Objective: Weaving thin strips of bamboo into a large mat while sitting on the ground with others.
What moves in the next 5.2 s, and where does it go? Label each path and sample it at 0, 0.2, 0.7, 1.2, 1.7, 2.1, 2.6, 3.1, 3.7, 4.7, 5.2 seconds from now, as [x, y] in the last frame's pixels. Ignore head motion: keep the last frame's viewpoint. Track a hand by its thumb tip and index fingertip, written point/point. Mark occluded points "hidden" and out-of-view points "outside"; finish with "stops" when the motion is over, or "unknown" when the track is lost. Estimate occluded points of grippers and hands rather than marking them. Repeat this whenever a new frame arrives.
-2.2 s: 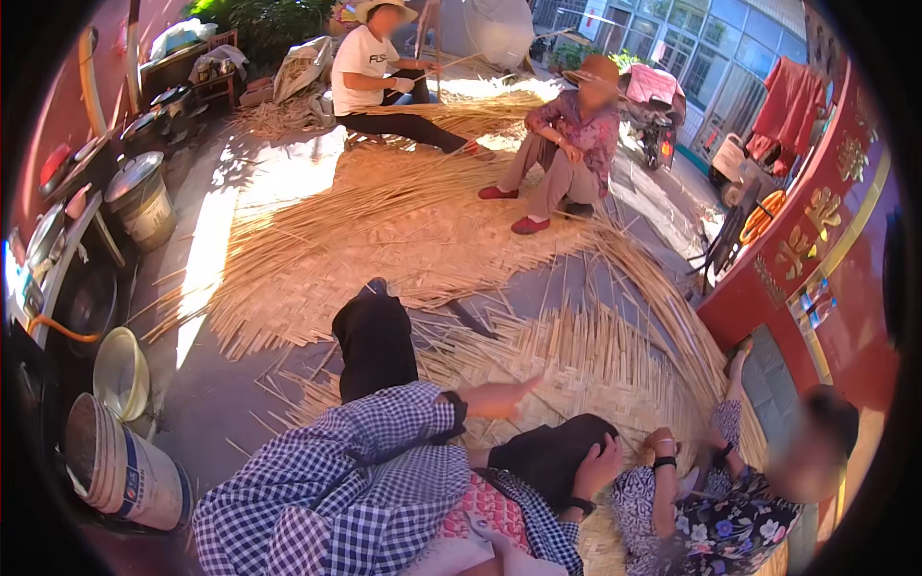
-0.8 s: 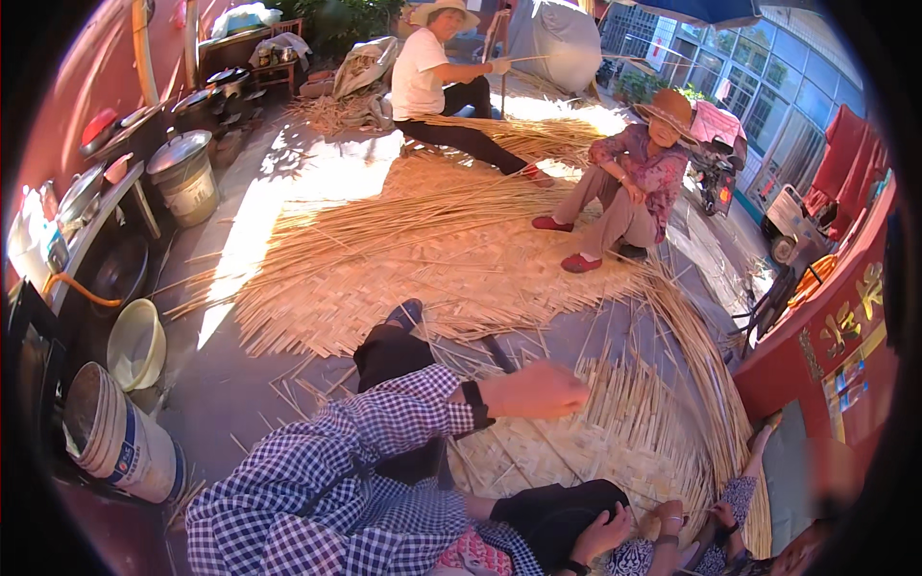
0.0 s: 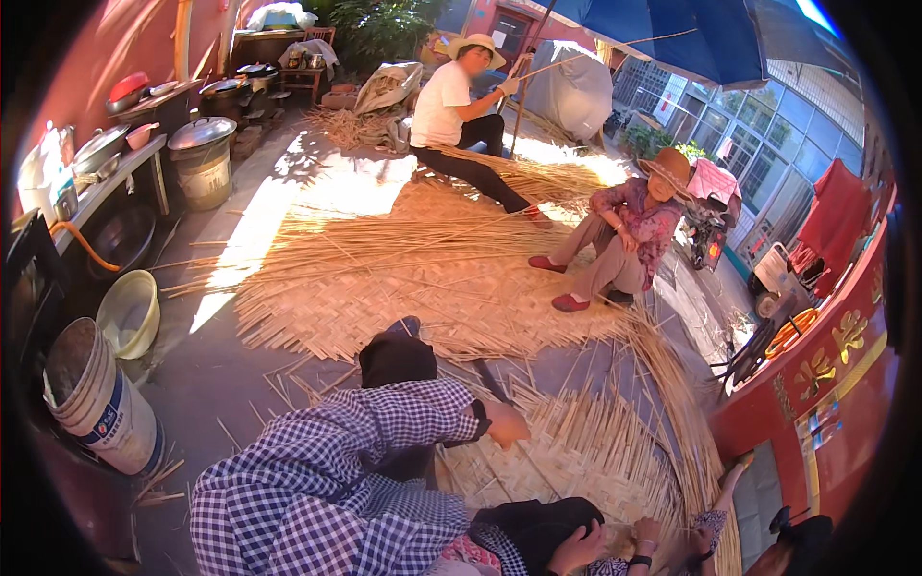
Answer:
left hand: [498, 458]/[509, 444] [489, 456]/[501, 444] [577, 380]/[590, 317] [574, 453]/[593, 436] [499, 468]/[506, 463] [488, 472]/[496, 466] [478, 481]/[490, 473] [517, 371]/[524, 375] [510, 469]/[513, 464] [676, 303]/[689, 292] [499, 517]/[505, 513]

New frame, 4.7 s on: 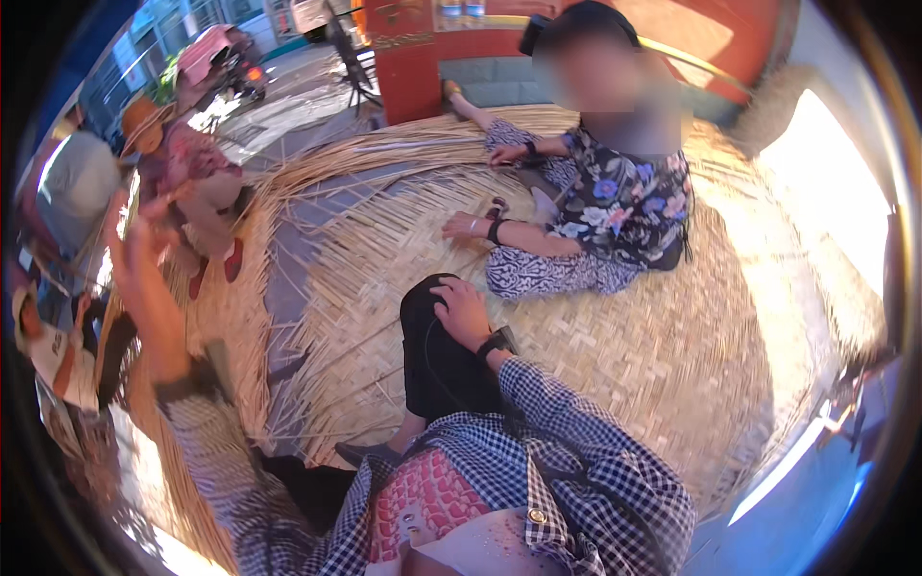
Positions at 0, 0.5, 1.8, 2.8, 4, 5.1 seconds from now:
long thin bamboo strip: hidden hidden hidden [251, 376] [316, 358] [328, 321]
left hand: [166, 223]/[169, 195] [420, 382]/[418, 376] [361, 360]/[357, 350] [240, 372]/[257, 360] [282, 369]/[278, 364] [308, 349]/[304, 344]
right hand: [444, 310]/[443, 293] [440, 315]/[437, 299] [510, 346]/[497, 333] [380, 352]/[366, 333] [393, 320]/[409, 315] [328, 303]/[308, 282]

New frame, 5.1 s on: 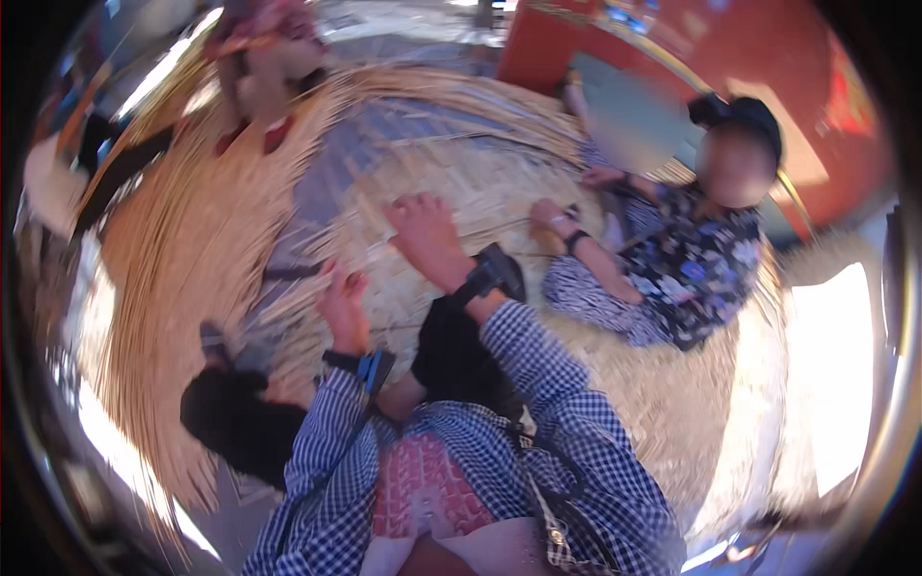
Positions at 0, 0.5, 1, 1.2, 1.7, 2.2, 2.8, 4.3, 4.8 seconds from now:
long thin bamboo strip: [377, 256] [347, 267] [376, 270] [387, 267] [378, 265] [392, 286] [407, 286] [447, 275] [457, 270]
left hand: [344, 277]/[340, 268] [310, 296]/[308, 289] [336, 288]/[334, 279] [347, 283]/[345, 274] [351, 281]/[350, 274] [359, 293]/[356, 290] [362, 287]/[360, 280] unknown
right hand: [395, 241]/[386, 211] [304, 159]/[304, 99] [439, 409]/[441, 401] [452, 397]/[448, 392] [505, 387]/[488, 368] [600, 342]/[622, 315] [455, 287]/[445, 260] [468, 272]/[471, 270] [469, 266]/[463, 264]

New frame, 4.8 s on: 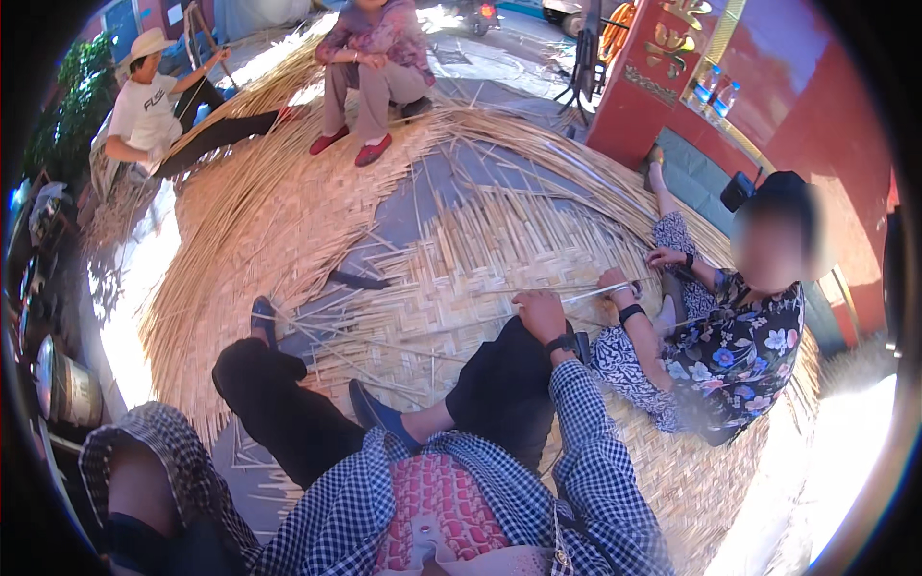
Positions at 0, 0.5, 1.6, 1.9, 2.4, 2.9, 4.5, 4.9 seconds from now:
long thin bamboo strip: [511, 310] [515, 302] [514, 296] hidden hidden hidden [447, 342] [419, 362]
right hand: [523, 309]/[519, 306] [523, 309]/[524, 310] [547, 297]/[544, 297] [640, 315]/[627, 325] [643, 337]/[651, 336] [649, 340]/[655, 340] [471, 345]/[467, 340] [438, 356]/[440, 352]

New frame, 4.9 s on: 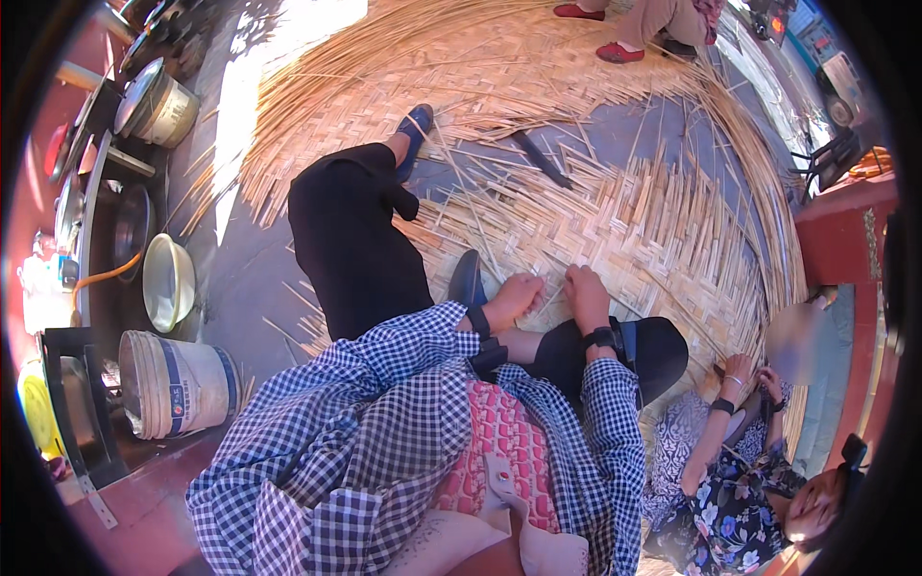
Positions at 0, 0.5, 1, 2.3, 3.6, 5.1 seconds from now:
long thin bamboo strip: [547, 276] [535, 251] [427, 169] [543, 118] [763, 277] hidden
left hand: [546, 280]/[542, 297] [505, 229]/[482, 219] [492, 216]/[494, 216] [382, 196]/[380, 181] [456, 328]/[399, 248] [473, 179]/[486, 140]
right hand: [567, 285]/[571, 282] [577, 283]/[583, 282] [531, 263]/[532, 247] [583, 255]/[585, 246] [685, 365]/[690, 360] [674, 354]/[669, 347]

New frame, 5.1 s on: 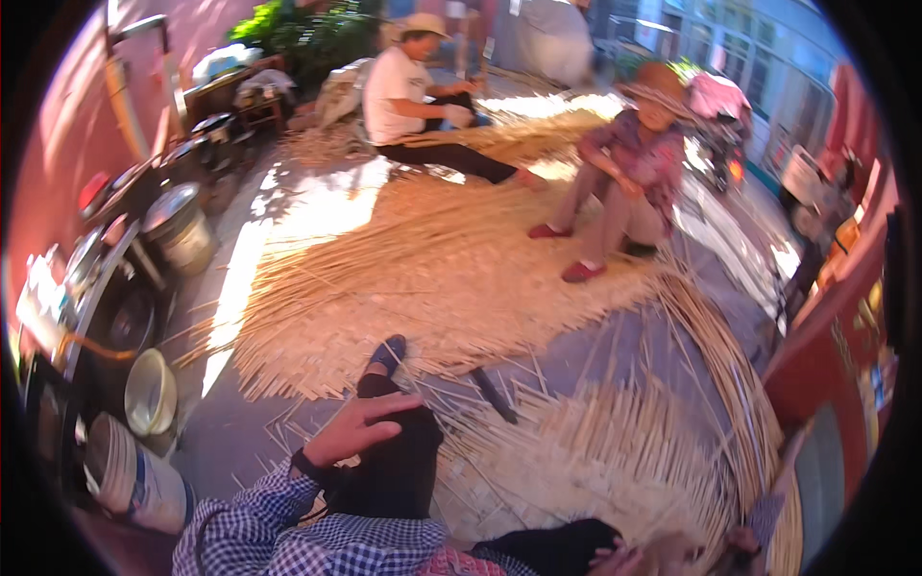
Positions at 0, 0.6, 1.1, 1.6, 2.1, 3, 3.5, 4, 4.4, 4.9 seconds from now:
long thin bamboo strip: hidden [614, 417] [400, 286] [299, 293] [285, 281] [366, 296] [392, 433] [393, 464] [390, 466] [462, 427]
left hand: [403, 438]/[419, 404] [377, 373]/[400, 345] [382, 419]/[378, 374] [376, 416]/[380, 379] [388, 423]/[386, 383] [392, 423]/[385, 385] [375, 448]/[365, 406] [378, 454]/[365, 409] [379, 454]/[367, 409] [437, 552]/[458, 539]
right hand: [617, 547]/[613, 541] [580, 504]/[584, 494] [435, 420]/[428, 407] [401, 435]/[392, 421] [411, 436]/[403, 421] [436, 452]/[429, 435] [472, 564]/[474, 547] [466, 551]/[467, 539] [469, 549]/[468, 539] [478, 559]/[476, 549]

